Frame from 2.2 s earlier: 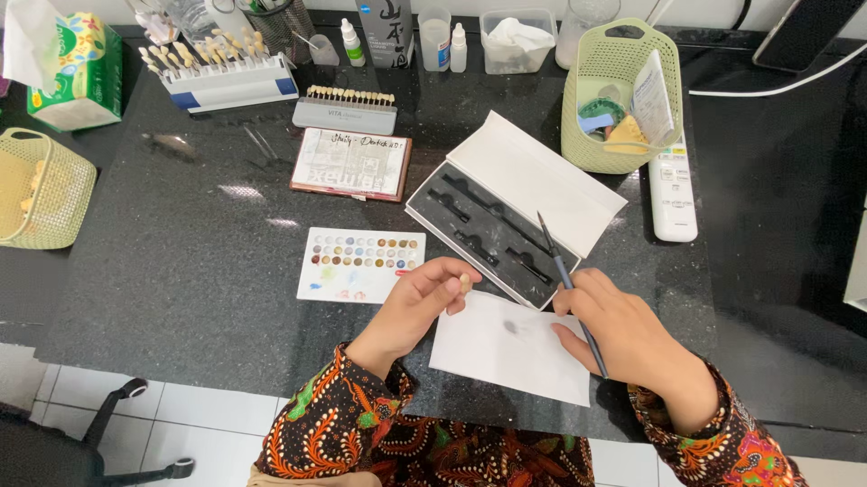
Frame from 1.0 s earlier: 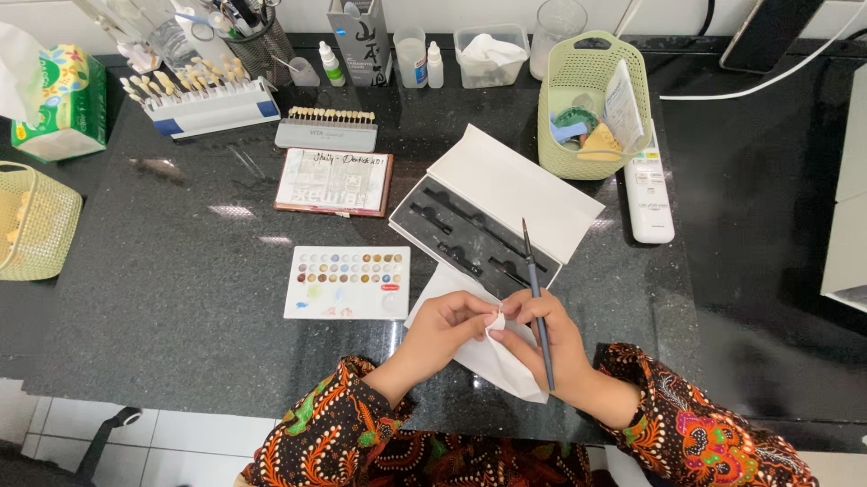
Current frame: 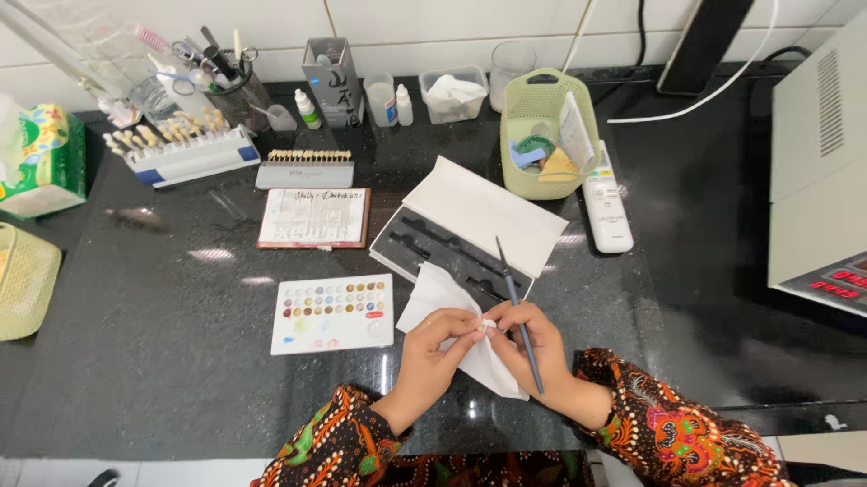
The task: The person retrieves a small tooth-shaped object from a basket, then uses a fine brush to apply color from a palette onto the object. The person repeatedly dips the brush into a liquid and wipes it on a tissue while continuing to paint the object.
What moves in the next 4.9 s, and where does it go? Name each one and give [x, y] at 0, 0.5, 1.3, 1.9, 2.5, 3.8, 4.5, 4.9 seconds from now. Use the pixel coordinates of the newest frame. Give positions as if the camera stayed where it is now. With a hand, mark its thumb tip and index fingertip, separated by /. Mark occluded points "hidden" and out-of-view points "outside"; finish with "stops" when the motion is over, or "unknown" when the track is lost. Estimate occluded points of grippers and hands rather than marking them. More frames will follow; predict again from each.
small tooth-shaped dental crown: [485, 325] [483, 325] hidden hidden [489, 363] [541, 334] [506, 351] [512, 315]
fine brush with dark handle: [519, 314] [524, 321] [525, 350] [515, 339] [532, 349] [576, 319] [541, 333] [552, 301]
white tissue sheet: [463, 331] [469, 330] [470, 341] [474, 345] [491, 372] [527, 359] [494, 372] [471, 315]
left hand: [477, 338]/[475, 333] [473, 336]/[473, 324] [466, 348]/[467, 327] [465, 351]/[475, 334] [423, 312]/[459, 287] [461, 373]/[484, 324] [440, 345]/[486, 351] [414, 324]/[425, 301]
right hand: [493, 337]/[502, 329] [495, 334]/[504, 330] [494, 356]/[501, 347] [488, 357]/[496, 348] [505, 367]/[512, 355] [554, 352]/[561, 328] [520, 361]/[524, 345] [526, 326]/[532, 306]

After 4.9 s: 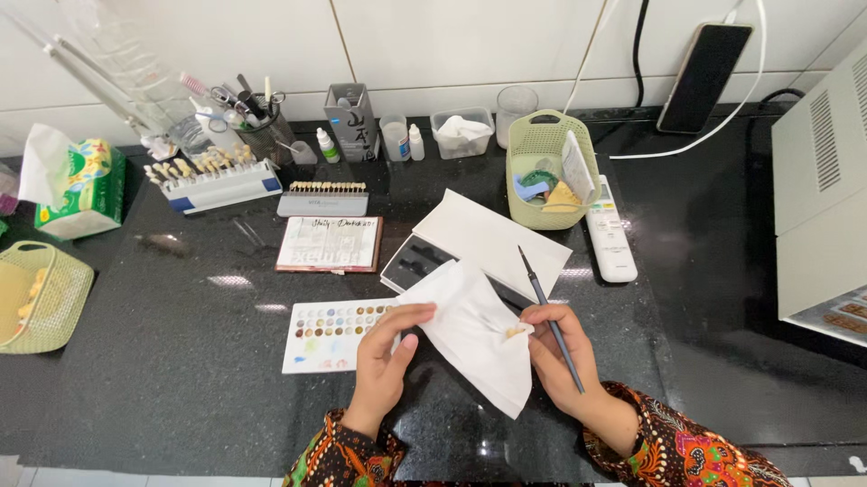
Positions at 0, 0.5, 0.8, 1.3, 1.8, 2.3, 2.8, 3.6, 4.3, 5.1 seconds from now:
small tooth-shaped dental crown: [512, 331] hidden hidden hidden hidden [469, 401] hidden hidden hidden hidden
fine brush with dark handle: [550, 318] [523, 329] [537, 319] [512, 363] [514, 336] [575, 257] [575, 242] [580, 254] [537, 193] [575, 211]
white tissue sheet: [471, 331] [470, 368] [476, 352] [447, 372] [469, 387] [480, 384] [484, 391] [471, 390] [475, 396] [475, 396]
white brush case with black foam: [477, 257] [477, 257] [477, 257] [477, 257] [477, 257] [474, 271] [472, 272] [472, 258] [444, 260] [448, 266]
left hand: [417, 338]/[428, 317] [476, 357]/[485, 344] [429, 334]/[428, 327] [359, 353]/[353, 349] [446, 430]/[449, 419] [457, 405]/[459, 399] [468, 379]/[466, 371] [444, 363]/[444, 349] [437, 332]/[435, 319] [434, 216]/[427, 210]
right hand: [526, 343]/[530, 322] [503, 355]/[501, 342] [517, 340]/[515, 328] [499, 385]/[489, 373] [495, 370]/[495, 350] [545, 278]/[558, 258] [553, 261]/[559, 250] [556, 245]/[565, 242] [520, 208]/[516, 199] [553, 216]/[557, 204]

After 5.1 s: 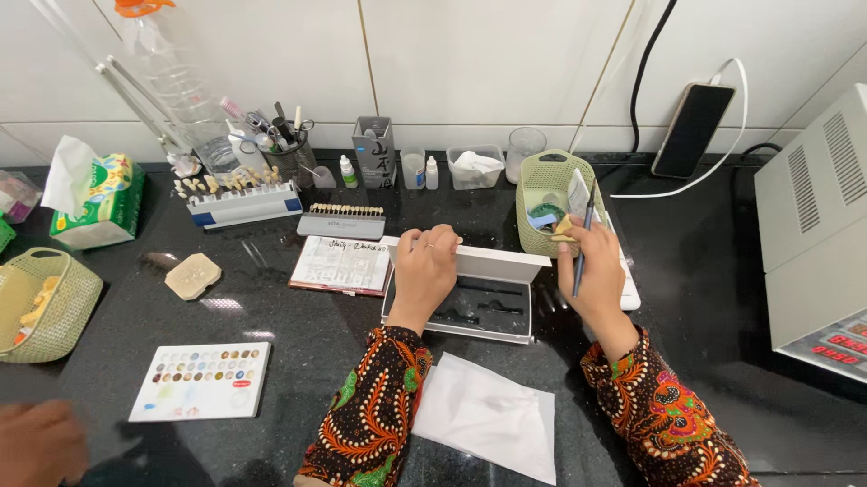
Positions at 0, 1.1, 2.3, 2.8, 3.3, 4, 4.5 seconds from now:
fine brush with dark handle: [584, 241] [655, 221] [712, 259] [713, 256] [715, 254] [625, 248] [501, 322]
white tissue sheet: [485, 415] [485, 415] [496, 416] [458, 393] [468, 389] [452, 390] [449, 388]
green basket with dental models and paper: [558, 203] [484, 221] stops
left hand: [456, 242]/[451, 235] [450, 221]/[448, 215] [476, 414]/[479, 405] [435, 386]/[438, 376] [442, 390]/[447, 379] [438, 362]/[438, 354] [419, 348]/[418, 338]
right hand: [564, 245]/[568, 235] [640, 216]/[639, 208] [707, 249]/[703, 242] [707, 246]/[703, 241] [709, 246]/[706, 242] [600, 260]/[602, 250] [498, 348]/[482, 328]

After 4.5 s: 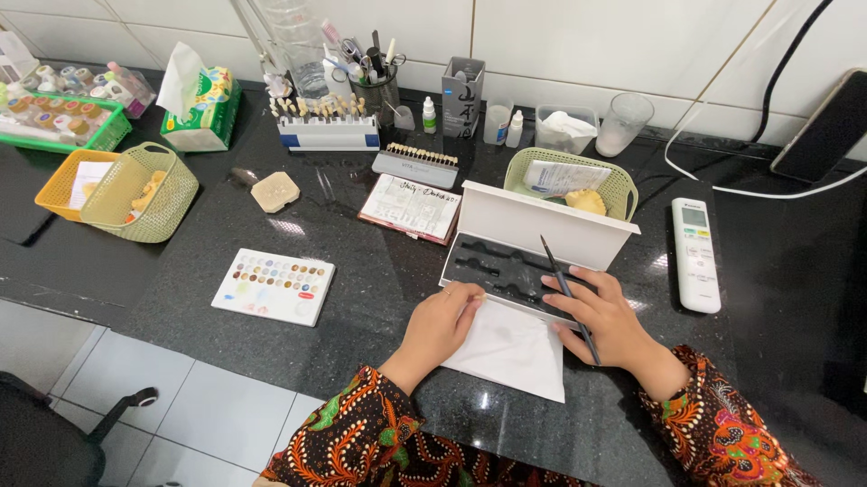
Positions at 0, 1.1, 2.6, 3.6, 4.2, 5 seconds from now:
small tooth-shaped dental crown: hidden hidden hidden [189, 282] [272, 299] [383, 321]
fine brush with dark handle: [569, 298] [596, 276] [541, 317] [475, 356] [465, 340] [468, 344]
white tissue sheet: [504, 349] [504, 349] [498, 360] [440, 352] [407, 338] [410, 333]
left hand: [477, 304]/[477, 294] [466, 295]/[469, 288] [455, 297]/[457, 290] [186, 288]/[184, 286] [207, 283]/[207, 281] [381, 327]/[383, 320]
right hand: [558, 323]/[548, 299] [581, 280]/[570, 272] [528, 344]/[519, 327] [474, 378]/[457, 362] [451, 339]/[428, 323] [452, 355]/[443, 335]

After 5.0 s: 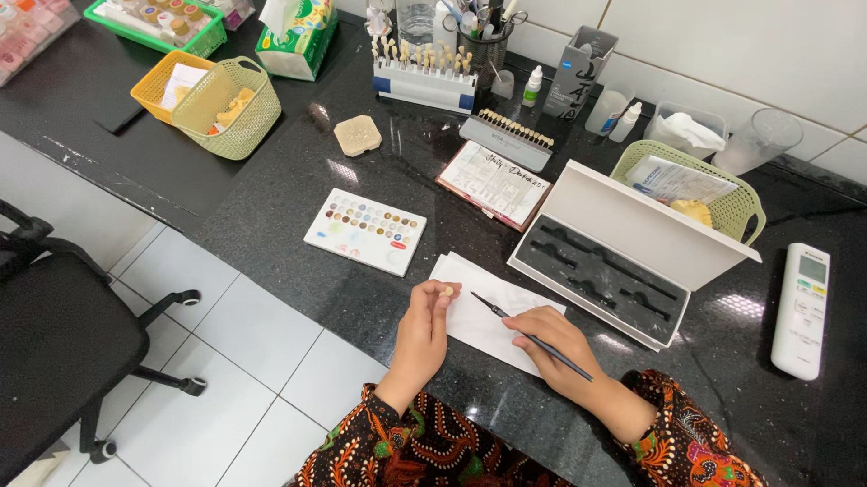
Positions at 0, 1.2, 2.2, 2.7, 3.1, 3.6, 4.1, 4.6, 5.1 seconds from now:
small tooth-shaped dental crown: [447, 291] [452, 290] [466, 291] hidden hidden hidden hidden [459, 274] [475, 272]
fine brush with dark handle: [532, 337] [559, 327] [593, 311] [519, 339] [462, 274] [468, 228] [574, 331] [550, 341] [575, 316]
white tissue sheet: [490, 311] [490, 311] [490, 311] [490, 311] [490, 311] [490, 311] [509, 326] [493, 303] [492, 301]
white color palette: [364, 231] [364, 231] [364, 231] [366, 233] [373, 238] [396, 247] stops
left hand: [444, 296]/[446, 289] [449, 297]/[448, 289] [460, 290]/[473, 276] [297, 237]/[288, 209] [310, 277]/[303, 247] [355, 315]/[343, 282] [444, 294]/[457, 282] [449, 278]/[457, 268] [461, 277]/[471, 268]
right hand: [512, 343]/[508, 321] [541, 324]/[547, 314] [585, 307]/[570, 293] [497, 324]/[489, 306] [438, 276]/[440, 242] [453, 235]/[451, 208] [547, 322]/[533, 307] [527, 333]/[518, 305] [557, 311]/[549, 284]

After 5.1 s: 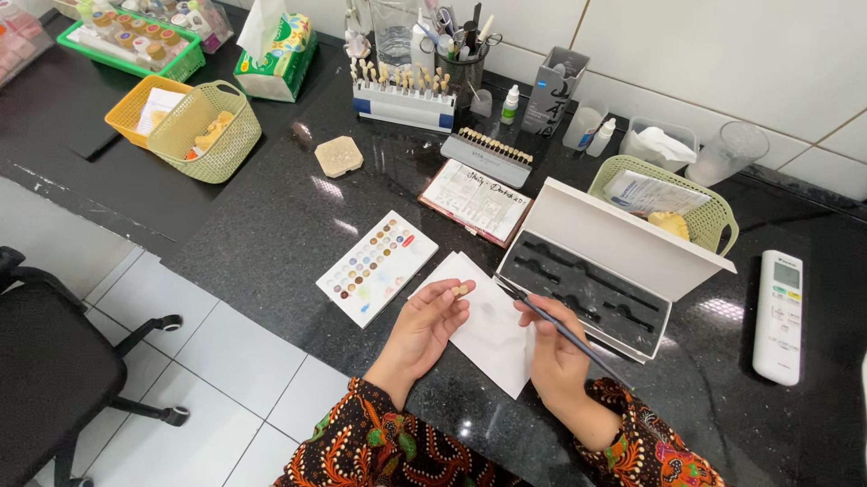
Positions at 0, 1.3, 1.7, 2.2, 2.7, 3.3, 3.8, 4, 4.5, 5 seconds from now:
small tooth-shaped dental crown: [462, 288] [469, 313] [469, 313] [468, 313] [468, 312] [466, 312] [464, 310] stops
fine brush with dark handle: [562, 331] [554, 366] [556, 366] [552, 364] [552, 363] [542, 362] [542, 363] [539, 369] stops
left hand: [448, 293]/[458, 284] [458, 320]/[467, 300] [460, 321]/[467, 300] [459, 320]/[468, 300] [458, 318]/[466, 298] [455, 314]/[466, 292] stops
right hand: [544, 327]/[536, 300] [511, 349]/[517, 337] [512, 342]/[519, 332] [512, 340]/[519, 331] [512, 340]/[518, 332] [507, 340]/[514, 329] [507, 344]/[522, 330] [504, 346]/[518, 334] [504, 347]/[509, 345] [504, 348]/[507, 347]

